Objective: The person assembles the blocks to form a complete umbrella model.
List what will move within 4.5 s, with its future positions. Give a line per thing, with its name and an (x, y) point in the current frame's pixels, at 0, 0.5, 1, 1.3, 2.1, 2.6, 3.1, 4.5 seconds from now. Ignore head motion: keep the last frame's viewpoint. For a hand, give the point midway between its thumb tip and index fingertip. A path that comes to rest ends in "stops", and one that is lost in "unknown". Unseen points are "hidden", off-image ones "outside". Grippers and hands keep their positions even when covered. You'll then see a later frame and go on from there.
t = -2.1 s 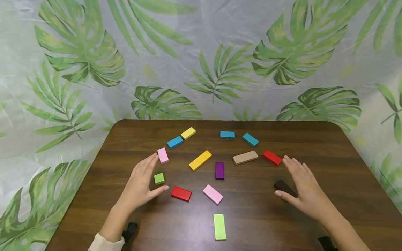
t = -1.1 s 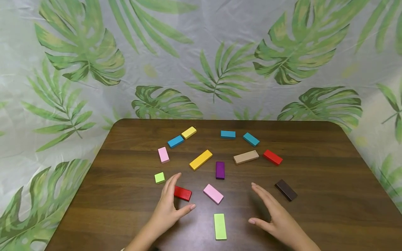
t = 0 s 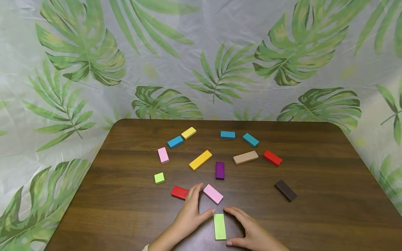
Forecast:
long lime green block: (220, 227) (220, 227) (220, 227) (220, 227) (222, 220) (221, 217) stops
left hand: (211, 194) (215, 194) (217, 193) (217, 193) (219, 189) stops
right hand: (228, 223) (225, 224) (224, 224) (224, 224) (225, 218) (225, 215) (224, 214) (223, 209)

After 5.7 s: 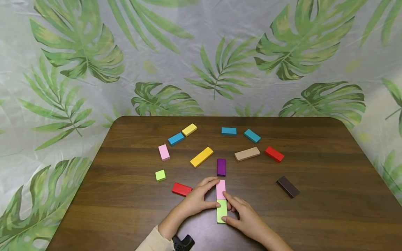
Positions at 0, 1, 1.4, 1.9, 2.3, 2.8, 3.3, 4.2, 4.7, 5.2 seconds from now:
left hand: (223, 191) (223, 191) (224, 190) (222, 174) (221, 166) stops

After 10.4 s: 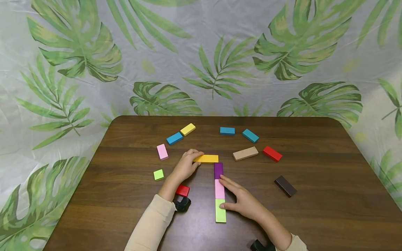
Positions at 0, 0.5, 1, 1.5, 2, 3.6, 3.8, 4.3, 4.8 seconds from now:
left hand: (205, 157) (211, 159) (218, 167) (219, 169) unknown

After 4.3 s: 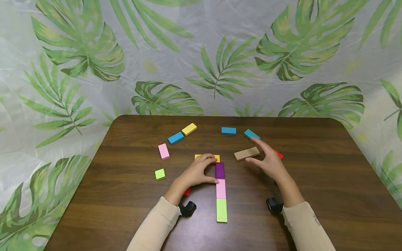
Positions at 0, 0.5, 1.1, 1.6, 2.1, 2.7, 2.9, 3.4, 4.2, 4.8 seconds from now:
long tan wooden block: (247, 153) (247, 153) (247, 154) (246, 156) (245, 156) (239, 157) (237, 158) (232, 158) stops
right hand: (251, 149) (250, 148) (251, 151) (252, 153) (249, 156) (244, 157) (241, 157) (237, 158) stops

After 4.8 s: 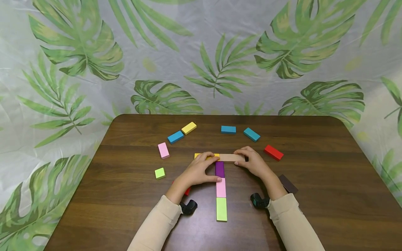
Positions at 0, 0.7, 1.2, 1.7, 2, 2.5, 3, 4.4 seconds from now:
right hand: (236, 157) (236, 156) (240, 147) (254, 144) (262, 144) (273, 147) (276, 151) (269, 151)

